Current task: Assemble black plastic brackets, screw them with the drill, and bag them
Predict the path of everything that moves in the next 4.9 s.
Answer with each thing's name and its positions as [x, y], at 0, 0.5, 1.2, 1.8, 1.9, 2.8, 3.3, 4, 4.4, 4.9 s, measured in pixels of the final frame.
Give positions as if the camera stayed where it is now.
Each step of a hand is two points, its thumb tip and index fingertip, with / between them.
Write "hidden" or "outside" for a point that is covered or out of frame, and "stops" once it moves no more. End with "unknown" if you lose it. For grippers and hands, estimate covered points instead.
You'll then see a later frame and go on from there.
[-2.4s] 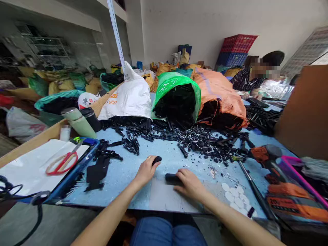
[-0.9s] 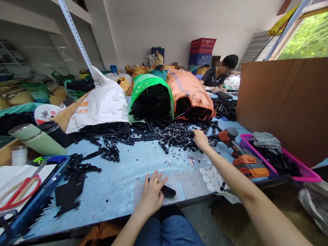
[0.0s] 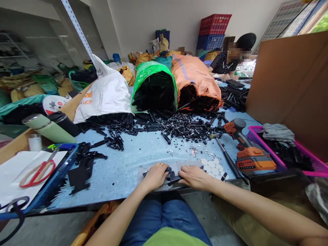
black plastic bracket body: [163, 172] [157, 175] [165, 168] [165, 168] [165, 168] [166, 167] [171, 170] [167, 197] [149, 151] [145, 142]
long black plastic arm: [177, 180] [176, 176] [185, 172] [185, 172] [185, 172] [183, 174] [183, 180] [182, 193] hidden hidden
left hand: [167, 173]/[170, 167] [174, 182]/[168, 171] [171, 132]/[171, 133] [149, 163]/[149, 162] [149, 165]/[150, 163] [151, 171]/[156, 166] [172, 178]/[173, 164] [147, 200]/[166, 195] [155, 154]/[150, 146] [119, 139]/[117, 139]
right hand: [180, 183]/[183, 177] [175, 179]/[178, 175] [187, 159]/[187, 158] [194, 138]/[193, 136] [190, 143]/[187, 141] [179, 164]/[177, 167] [177, 173]/[174, 167] [172, 177]/[160, 173] [159, 119]/[159, 115] [156, 117]/[157, 112]

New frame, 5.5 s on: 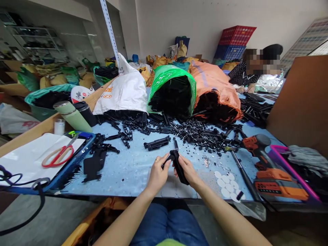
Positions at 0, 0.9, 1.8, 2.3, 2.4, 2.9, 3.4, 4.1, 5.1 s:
black plastic bracket body: [180, 168] [178, 170] [168, 173] [165, 174] [173, 170] [174, 171] [174, 171] [174, 171] [167, 160]
short black plastic arm: [167, 161] hidden hidden hidden [168, 185] [168, 182] [168, 182] [167, 182] hidden
long black plastic arm: hidden hidden [187, 184] [186, 179] [189, 178] [197, 179] [197, 179] [189, 179] hidden
left hand: [169, 161]/[169, 153] [171, 171]/[181, 163] [185, 178]/[183, 169] [186, 185]/[181, 173] [189, 166]/[186, 158] [183, 141]/[184, 143] [158, 166]/[161, 168] [162, 171]/[165, 167] [173, 167]/[170, 152]
right hand: [180, 157]/[174, 151] [204, 136]/[203, 132] [192, 187]/[193, 183] [190, 180]/[192, 177] [192, 180]/[193, 176] [203, 149]/[201, 150] [196, 156]/[195, 156] [191, 173]/[185, 171] [164, 134]/[166, 132]

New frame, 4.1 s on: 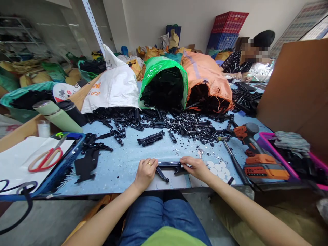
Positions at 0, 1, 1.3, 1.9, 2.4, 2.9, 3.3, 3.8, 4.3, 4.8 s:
black plastic bracket body: [169, 165] [161, 154] [150, 142] stops
black plastic bracket body: hidden hidden [159, 112] [168, 158] [169, 158] [172, 160] [165, 159] [172, 170] [165, 169] [161, 167]
short black plastic arm: hidden hidden hidden [123, 141] [153, 158] [157, 155] [157, 164] [158, 175] [158, 185] [158, 183]
long black plastic arm: hidden hidden hidden hidden hidden hidden hidden hidden [206, 119] [181, 126]
left hand: [156, 165]/[159, 161] [166, 161]/[163, 147] [142, 134]/[137, 130] [121, 144]/[122, 142] [153, 160]/[153, 160] [158, 156]/[160, 147] [159, 157]/[158, 146] [165, 165]/[174, 158] [159, 168]/[165, 161] [167, 169]/[170, 162]
right hand: [184, 165]/[179, 164] [157, 129]/[159, 126] [157, 114]/[161, 110] [170, 159]/[171, 147] [168, 163]/[164, 153] [169, 151]/[165, 143] [168, 158]/[165, 145] [193, 129]/[192, 125] [207, 117]/[214, 115] [183, 131]/[185, 127]

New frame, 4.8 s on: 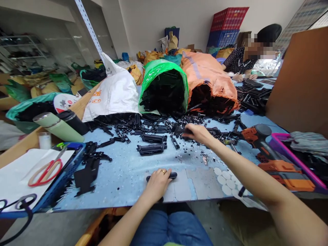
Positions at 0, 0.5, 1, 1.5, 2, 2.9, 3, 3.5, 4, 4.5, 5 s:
black plastic bracket body: [163, 176] [160, 182] [160, 181] [170, 179] [171, 178] [171, 176] [172, 177] [173, 177] [174, 182] [168, 226] [159, 172]
short black plastic arm: [160, 197] hidden hidden hidden hidden [163, 190] [163, 192] hidden hidden hidden hidden
long black plastic arm: [182, 131] [183, 185] [190, 175] [205, 183] [201, 186] [186, 185] [186, 185] [189, 184] [188, 182] [189, 217] hidden
left hand: [169, 180]/[172, 172] [181, 195]/[176, 176] [177, 185]/[175, 174] [188, 193]/[185, 178] [200, 142]/[200, 141] [157, 175]/[160, 172] [158, 178]/[161, 172] [185, 191]/[181, 176] [172, 191]/[171, 178] [151, 215]/[163, 220] [161, 170]/[159, 159]
right hand: [185, 137]/[187, 132] [187, 188]/[188, 182] [202, 179]/[201, 174] [229, 194]/[218, 188] [219, 169]/[216, 167] [186, 179]/[181, 176] [187, 182]/[182, 175] [189, 190]/[183, 177] [189, 182]/[198, 177] [178, 205]/[176, 207] [167, 120]/[167, 118]

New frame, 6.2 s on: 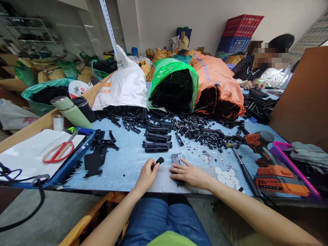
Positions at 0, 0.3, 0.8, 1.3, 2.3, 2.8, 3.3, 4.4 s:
black plastic bracket body: [177, 167] [175, 165] [172, 164] [172, 172] [166, 172] [165, 175] [179, 172] [175, 172]
short black plastic arm: [158, 162] [163, 162] hidden hidden hidden hidden [172, 182] [170, 181]
long black plastic arm: hidden hidden hidden hidden [187, 184] [186, 179] [194, 181] [196, 181]
left hand: [157, 163]/[156, 167] [163, 164]/[164, 157] [166, 163]/[166, 152] [167, 171]/[170, 159] [182, 176]/[182, 168] [184, 185]/[180, 174] [189, 137]/[189, 136] [157, 165]/[160, 170]
right hand: [183, 176]/[171, 176] [174, 159]/[169, 150] [173, 167]/[171, 153] [195, 138]/[193, 133] [192, 186]/[195, 182] [190, 182]/[192, 178] [197, 186]/[197, 180] [191, 169]/[190, 169]

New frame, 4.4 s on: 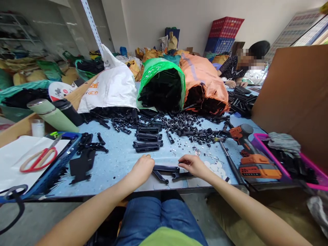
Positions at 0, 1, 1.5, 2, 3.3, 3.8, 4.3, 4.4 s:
black plastic bracket body: [166, 169] [166, 169] [168, 168] [157, 172] [157, 171] [156, 171] [172, 196] [171, 208]
long black plastic arm: [184, 175] [181, 176] [184, 175] [193, 175] [196, 182] [197, 184] [190, 201] [190, 203]
left hand: [147, 164]/[151, 168] [153, 167]/[157, 164] [181, 182]/[176, 168] [159, 177]/[157, 180] [158, 176]/[155, 181] [160, 177]/[156, 182] [171, 186]/[169, 188] [161, 199]/[171, 204]
right hand: [180, 164]/[179, 164] [183, 176]/[178, 165] [182, 180]/[177, 169] [155, 173]/[149, 165] [163, 173]/[152, 162] [163, 174]/[153, 165] [193, 190]/[193, 193] [191, 193]/[183, 202]

